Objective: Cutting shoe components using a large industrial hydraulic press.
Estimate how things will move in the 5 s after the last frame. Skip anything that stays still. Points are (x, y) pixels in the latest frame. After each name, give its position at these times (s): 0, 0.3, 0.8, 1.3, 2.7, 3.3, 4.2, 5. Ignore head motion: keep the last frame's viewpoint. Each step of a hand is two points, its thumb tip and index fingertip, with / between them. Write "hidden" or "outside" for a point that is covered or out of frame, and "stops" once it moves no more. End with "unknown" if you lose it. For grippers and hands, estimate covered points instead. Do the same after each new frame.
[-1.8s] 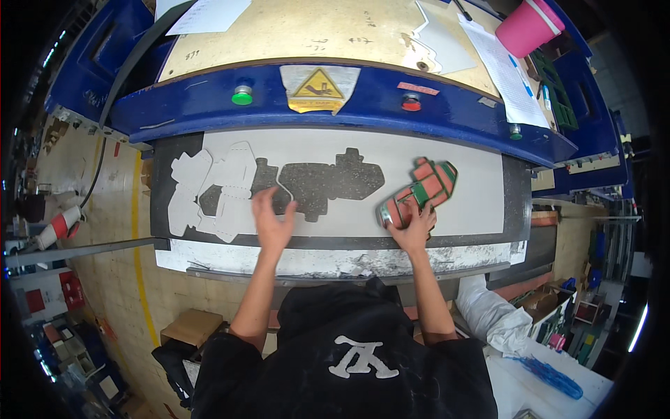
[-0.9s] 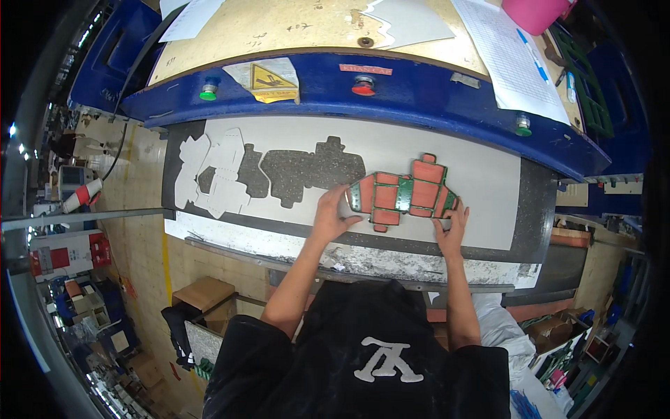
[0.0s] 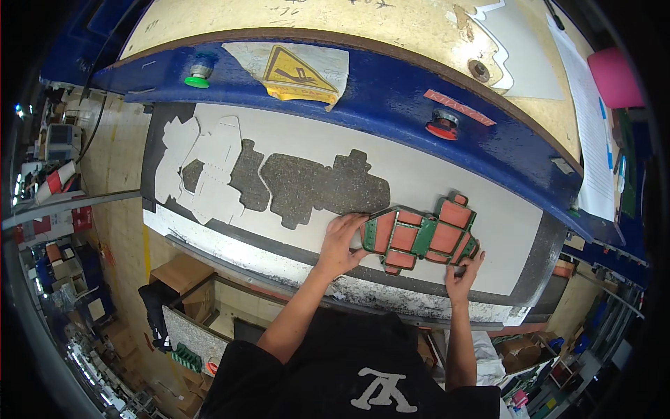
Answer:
left hand: (368, 248)/(365, 216) (366, 250)/(363, 218) (365, 245)/(362, 214) (369, 245)/(363, 211) (363, 252)/(362, 219) (365, 246)/(360, 212) (368, 239)/(359, 204) (362, 252)/(364, 219)
right hand: (451, 263)/(461, 264) (449, 264)/(460, 267) (449, 263)/(459, 262) (446, 256)/(458, 256) (445, 267)/(459, 269) (443, 260)/(456, 260) (443, 252)/(457, 252) (448, 269)/(461, 268)

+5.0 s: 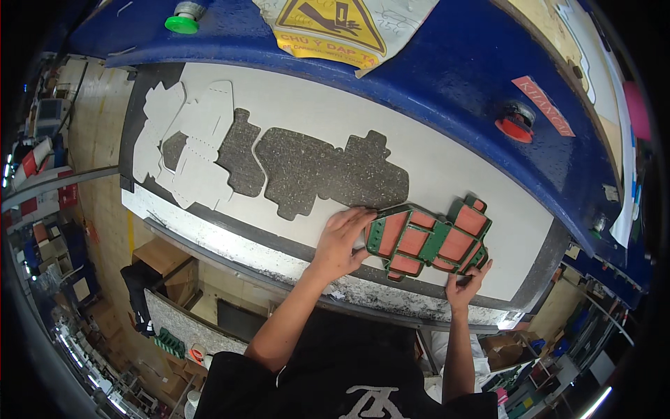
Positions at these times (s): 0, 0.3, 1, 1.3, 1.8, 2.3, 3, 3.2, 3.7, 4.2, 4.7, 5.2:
green and red cutting die: (433, 241) (434, 240) (415, 233) (415, 233) (415, 233) (415, 233) (415, 233) (415, 233) (415, 233) hidden hidden hidden
sliding press table with handle bar: (304, 267) (304, 267) (349, 272) (349, 252) (345, 253) (347, 243) (248, 249) (264, 221) (318, 220) (330, 262) stops
left hand: (366, 248)/(373, 213) (368, 249)/(374, 212) (347, 301)/(348, 282) (342, 300)/(343, 287) (346, 297)/(347, 288) (347, 296)/(349, 285) (35, 130)/(37, 130) (43, 113)/(50, 109) (108, 190)/(59, 154) (162, 193)/(111, 133) unknown
right hand: (453, 270)/(467, 270) (453, 268)/(466, 270) (441, 297)/(445, 298) (532, 274)/(521, 279) (391, 319)/(406, 310) (401, 303)/(414, 300) unknown

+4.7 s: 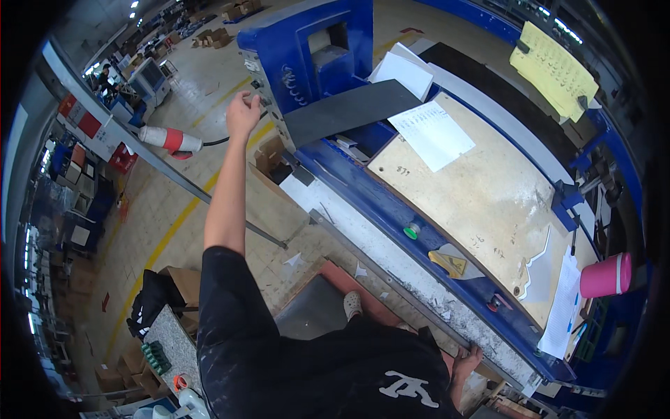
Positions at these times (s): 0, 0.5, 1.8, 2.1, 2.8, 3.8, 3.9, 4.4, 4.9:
green and red cutting die: hidden hidden (469, 318) (466, 325) (508, 358) (498, 351) (498, 351) (498, 351) (496, 346)
grey die-cut piece: hidden hidden hidden hidden (456, 322) (457, 324) (456, 323) (481, 327) (361, 238)
left hand: (256, 94)/(249, 92) (262, 88)/(255, 97) (402, 307)/(408, 289) (420, 329)/(427, 305) (435, 318)/(437, 292) (429, 314)/(446, 310) (427, 313)/(443, 307) (449, 343)/(462, 320) (356, 260)/(334, 251)
right hand: (460, 350)/(473, 342) (448, 343)/(460, 338) (436, 329)/(453, 316) (445, 333)/(458, 306) (491, 363)/(506, 342) (442, 316)/(450, 299) (442, 318)/(449, 302) (474, 328)/(479, 323) (488, 350)/(499, 361)

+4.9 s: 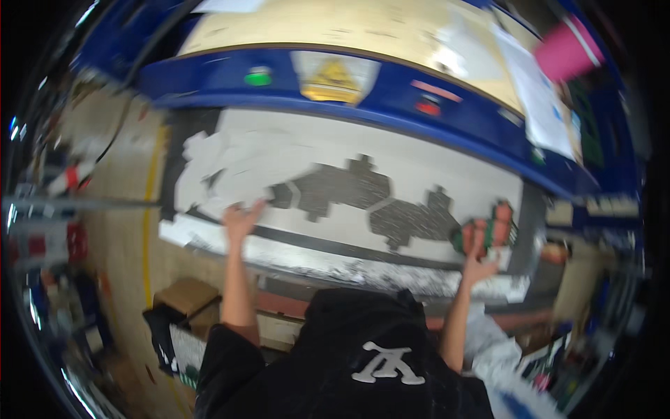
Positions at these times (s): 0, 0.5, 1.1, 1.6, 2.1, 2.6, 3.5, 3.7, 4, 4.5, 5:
green and red cutting die: (486, 233) (495, 221) (493, 216) (483, 234) (489, 224) (489, 218) (485, 217) (489, 219) (488, 219) (490, 211) (490, 214)
grey die-cut piece: (249, 180) (263, 160) stops
left hand: (261, 204)/(239, 207) (363, 229)/(352, 229) (465, 239)/(460, 197) (458, 259)/(456, 214) (466, 246)/(463, 202) (464, 241)/(459, 198) (456, 239)/(450, 200) (461, 240)/(455, 200) (461, 241)/(456, 200) (461, 210)/(456, 187) (469, 243)/(462, 190)
right hand: (476, 242)/(498, 251) (472, 243)/(496, 232) (494, 236)/(512, 228) (489, 253)/(504, 250) (493, 247)/(507, 243) (495, 237)/(522, 223) (492, 238)/(520, 222) (494, 240)/(521, 224) (494, 239)/(520, 222) (491, 243)/(520, 225) (497, 240)/(516, 232)

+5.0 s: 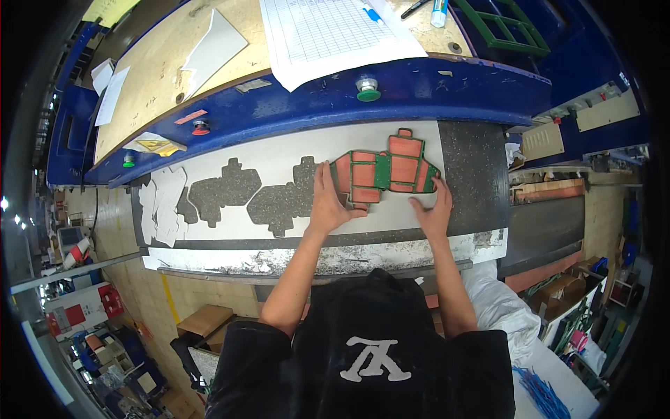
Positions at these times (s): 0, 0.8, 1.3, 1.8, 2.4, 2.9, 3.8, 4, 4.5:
green and red cutting die: (383, 171) (391, 195) (389, 182) (392, 182) (391, 180) (391, 174) stops
left hand: (364, 213)/(324, 161) (369, 235)/(329, 192) (359, 217)/(341, 188) (355, 217)/(344, 195) (355, 220)/(348, 202) (356, 213)/(350, 197) stops
right hand: (413, 197)/(434, 180) (424, 218)/(438, 204) (399, 253)/(411, 243) (412, 205)/(435, 193) (417, 200)/(438, 184) (419, 194)/(435, 180) (417, 190)/(435, 176) stops

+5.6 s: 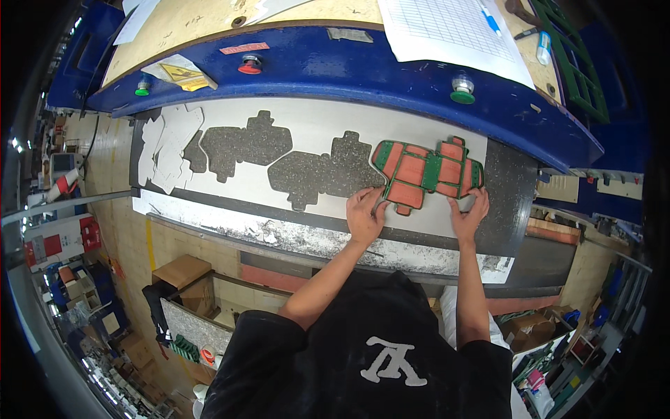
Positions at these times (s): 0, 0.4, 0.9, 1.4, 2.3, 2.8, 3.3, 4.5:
green and red cutting die: (431, 172) (429, 171) (429, 170) (431, 170) (431, 170) (433, 170) (455, 204) hidden
sliding press table with handle bar: (309, 237) (309, 237) (309, 237) (309, 237) (309, 237) (309, 237) (334, 227) (350, 221)
left hand: (385, 203)/(382, 186) (386, 205)/(383, 188) (385, 207)/(383, 190) (384, 209)/(382, 191) (384, 207)/(382, 188) (384, 208)/(382, 190) (434, 197)/(433, 173) (453, 243)/(463, 216)
right hand: (450, 198)/(470, 190) (451, 200)/(471, 191) (450, 202)/(471, 193) (451, 204)/(470, 195) (450, 202)/(471, 193) (450, 204)/(474, 192) (405, 274)/(410, 262) (414, 273)/(419, 261)

